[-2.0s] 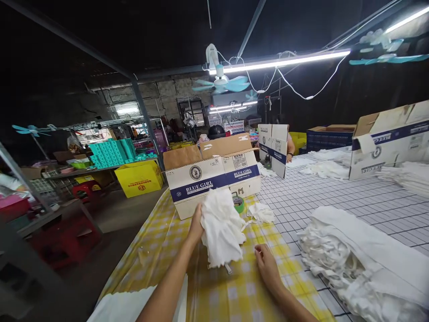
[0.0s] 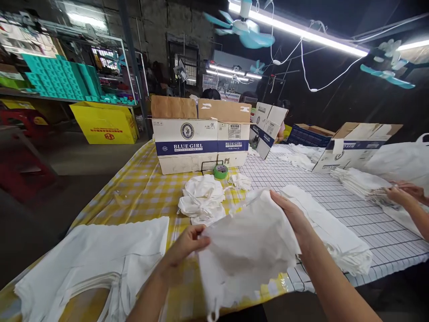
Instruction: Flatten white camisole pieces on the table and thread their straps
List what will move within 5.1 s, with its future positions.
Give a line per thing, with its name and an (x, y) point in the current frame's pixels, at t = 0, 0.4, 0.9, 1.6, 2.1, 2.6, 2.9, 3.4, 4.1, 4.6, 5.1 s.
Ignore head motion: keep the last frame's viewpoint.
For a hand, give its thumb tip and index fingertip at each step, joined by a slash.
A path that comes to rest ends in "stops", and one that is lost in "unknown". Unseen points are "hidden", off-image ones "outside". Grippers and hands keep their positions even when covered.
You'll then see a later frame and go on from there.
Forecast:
white scalloped camisole: (247, 249) (225, 261) (219, 257) (215, 265) (223, 265) (225, 262) (227, 257) (227, 258) (221, 261) (231, 267) (226, 261)
left hand: (213, 236)/(216, 234) (199, 271)/(197, 249) (188, 262)/(193, 255) (173, 297)/(183, 280) (201, 288)/(203, 270) (217, 252)/(215, 259) (215, 249)/(213, 254) (215, 250)/(213, 255) (224, 291)/(223, 267) (195, 254)/(198, 249) (193, 248)/(193, 242)
right hand: (268, 196)/(261, 199) (259, 252)/(256, 244) (247, 252)/(247, 257) (245, 261)/(243, 262) (253, 269)/(249, 268) (235, 250)/(233, 237) (231, 291)/(224, 288) (233, 263)/(228, 261) (245, 259)/(241, 260) (252, 239)/(249, 245) (255, 244)/(253, 242)

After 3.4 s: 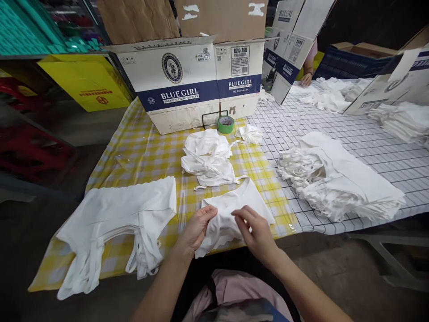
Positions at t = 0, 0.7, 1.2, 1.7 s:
left hand: (217, 209)/(217, 213) (231, 237)/(228, 219) (198, 212)/(201, 207) (194, 208)/(195, 202)
right hand: (238, 220)/(232, 218) (251, 214)/(246, 214) (259, 195)/(256, 201) (262, 201)/(260, 199)

